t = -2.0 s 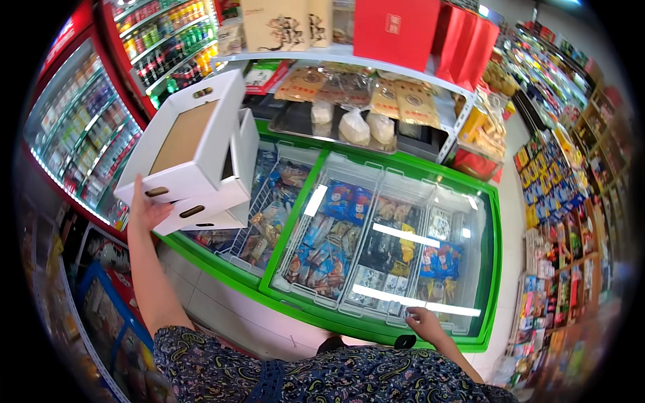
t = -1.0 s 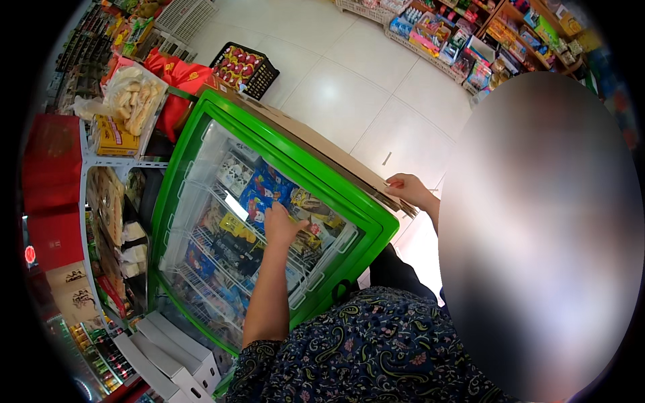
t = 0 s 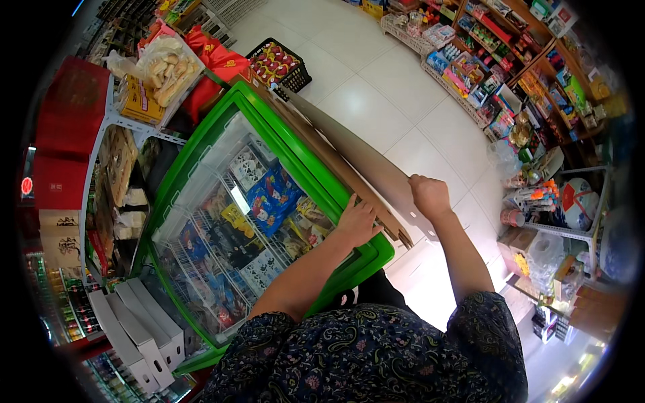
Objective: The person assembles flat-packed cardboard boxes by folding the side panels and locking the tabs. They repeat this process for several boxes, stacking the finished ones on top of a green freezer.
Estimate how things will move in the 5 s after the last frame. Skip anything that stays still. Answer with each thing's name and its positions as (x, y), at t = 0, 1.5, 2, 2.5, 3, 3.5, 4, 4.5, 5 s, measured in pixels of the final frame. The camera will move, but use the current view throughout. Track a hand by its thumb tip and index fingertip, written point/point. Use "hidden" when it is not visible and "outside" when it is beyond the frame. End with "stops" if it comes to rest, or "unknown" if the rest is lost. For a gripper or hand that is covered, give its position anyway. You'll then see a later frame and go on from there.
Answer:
white and brown folding cardboard box: (355, 158) (247, 250) (253, 269) (253, 272) (255, 262) (258, 277) (264, 274) (269, 283) (268, 280)
left hand: (382, 227)/(374, 208) (219, 315)/(214, 299) (235, 342)/(232, 333) (242, 330)/(227, 326) (258, 309)/(236, 305) (254, 325)/(228, 313) (259, 310)/(257, 304) (283, 362)/(286, 351) (282, 355)/(285, 347)
right hand: (416, 186)/(416, 186) (377, 221)/(390, 199) (355, 200)/(368, 175) (361, 236)/(361, 218) (331, 252)/(326, 235) (341, 267)/(345, 245) (341, 282)/(333, 265) (355, 302)/(346, 296) (365, 318)/(354, 316)

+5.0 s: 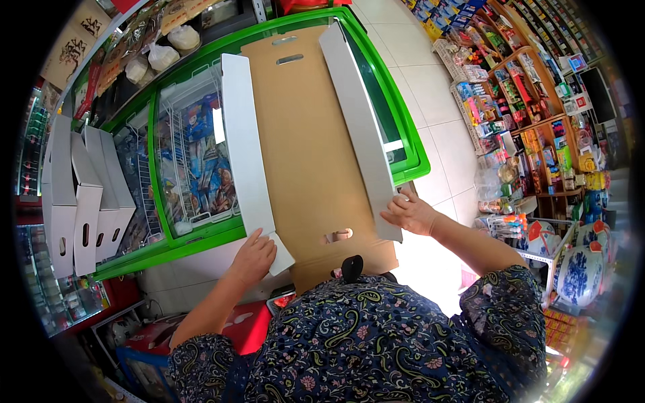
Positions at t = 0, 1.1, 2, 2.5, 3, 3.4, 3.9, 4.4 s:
white and brown folding cardboard box: (313, 146) (305, 138) (310, 131) (313, 137) (304, 132) (294, 128) (290, 123) (290, 116)
left hand: (269, 257)/(279, 247) (319, 216)/(314, 203) (339, 211)/(357, 195) (337, 214)/(357, 199) (346, 206)/(361, 195) (347, 200)/(352, 173) (333, 202)/(327, 203) (312, 204)/(314, 211)
right hand: (397, 219)/(386, 214) (372, 199)/(376, 190) (384, 198)/(388, 182) (395, 205)/(389, 209) (392, 187)/(392, 176) (388, 184)/(390, 181) (377, 184)/(390, 163) (374, 186)/(378, 168)

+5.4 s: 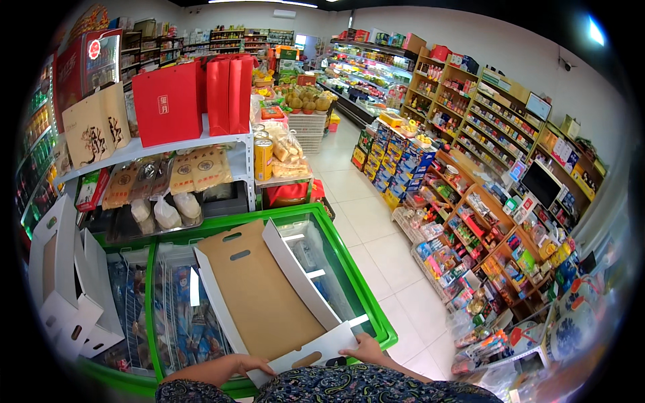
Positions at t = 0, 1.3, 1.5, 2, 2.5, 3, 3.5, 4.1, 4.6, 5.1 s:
white and brown folding cardboard box: (264, 305) (259, 301) (263, 300) (263, 298) (266, 310) (270, 312) (270, 313) (261, 309) (268, 315) (275, 316)
left hand: (275, 373)/(279, 374) (306, 339)/(307, 340) (338, 324)/(335, 331) (319, 332)/(316, 325) (300, 381)/(308, 359) (301, 384)/(317, 362) (289, 385)/(289, 384) (294, 386)/(291, 386) (290, 383)/(286, 369) (274, 385)/(273, 379)
right hand: (340, 353)/(357, 346) (324, 354)/(311, 341) (326, 355)/(314, 341) (322, 355)/(311, 345) (333, 360)/(317, 351) (339, 360)/(334, 358) (340, 359)/(335, 360) (343, 358)/(334, 356) (340, 359)/(331, 349) (343, 331)/(348, 328)

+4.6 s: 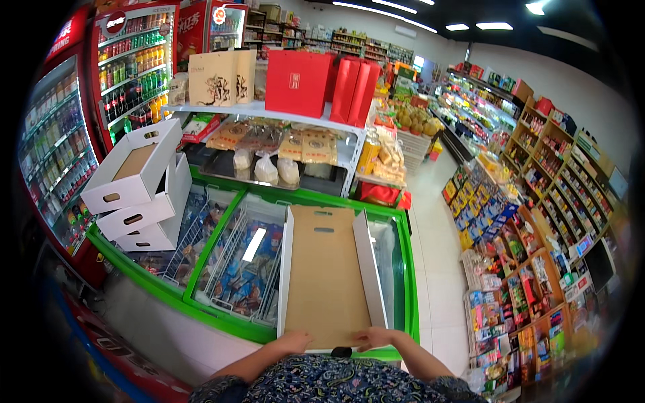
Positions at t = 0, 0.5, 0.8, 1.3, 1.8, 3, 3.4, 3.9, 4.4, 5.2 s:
white and brown folding cardboard box: (326, 284) (332, 287) (365, 285) (377, 322) (382, 302) (351, 301) (349, 295) stops
left hand: (308, 350)/(312, 338) (294, 344)/(295, 341) (322, 344)/(323, 333) (309, 308)/(318, 292) (341, 326)/(358, 296) (303, 364)/(306, 363) (303, 353)/(300, 352) (314, 353)/(314, 348) (338, 355)/(341, 349) (368, 352)/(364, 348)
right hand: (365, 349)/(362, 339) (382, 328)/(386, 328) (373, 351)/(375, 352) (450, 316)/(465, 292) (438, 318)/(444, 319) (402, 373)/(399, 369) (378, 363)/(384, 358) (379, 356)/(378, 355) (373, 355)/(374, 354) (375, 366)/(377, 358)

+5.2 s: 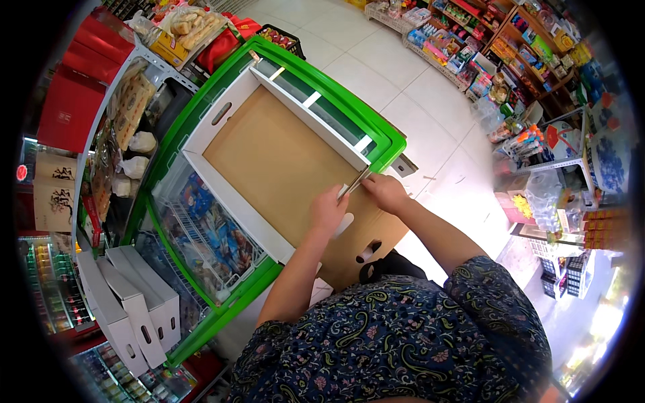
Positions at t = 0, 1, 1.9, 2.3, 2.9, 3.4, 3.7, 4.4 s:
left hand: (348, 193)/(342, 192) (345, 201)/(341, 199) (303, 245)/(293, 245) (320, 232)/(323, 210) (327, 219)/(338, 197) (323, 220)/(338, 198) (324, 219)/(339, 198) (312, 216)/(310, 206)
right hand: (373, 192)/(366, 183) (380, 193)/(384, 188) (363, 179)/(357, 179) (355, 181)/(355, 179) (383, 184)/(383, 173) (381, 183)/(379, 175) (371, 173)/(360, 165) (379, 193)/(373, 187)

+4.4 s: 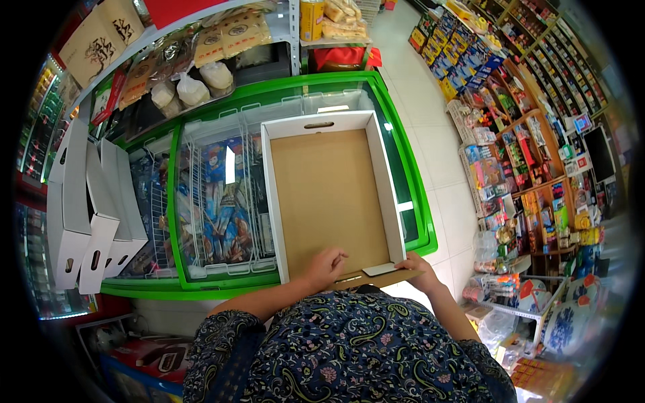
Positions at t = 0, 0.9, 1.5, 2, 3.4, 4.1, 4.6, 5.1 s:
white and brown folding cardboard box: (328, 199) (321, 191) (323, 185) (321, 183) (321, 197) (94, 180) (43, 206) (54, 207)
left hand: (342, 264)/(345, 255) (293, 284)/(280, 260) (310, 278)/(307, 253) (310, 270)/(327, 251) (296, 269)/(276, 264) (124, 311)/(121, 295) (44, 270)/(54, 262) (82, 267)/(77, 274)
right hand: (399, 275)/(398, 268) (395, 261)/(411, 257) (387, 254)/(403, 245) (370, 262)/(362, 242) (393, 244)/(389, 228) (238, 265)/(219, 203) (268, 258)/(266, 242) (334, 261)/(331, 253)

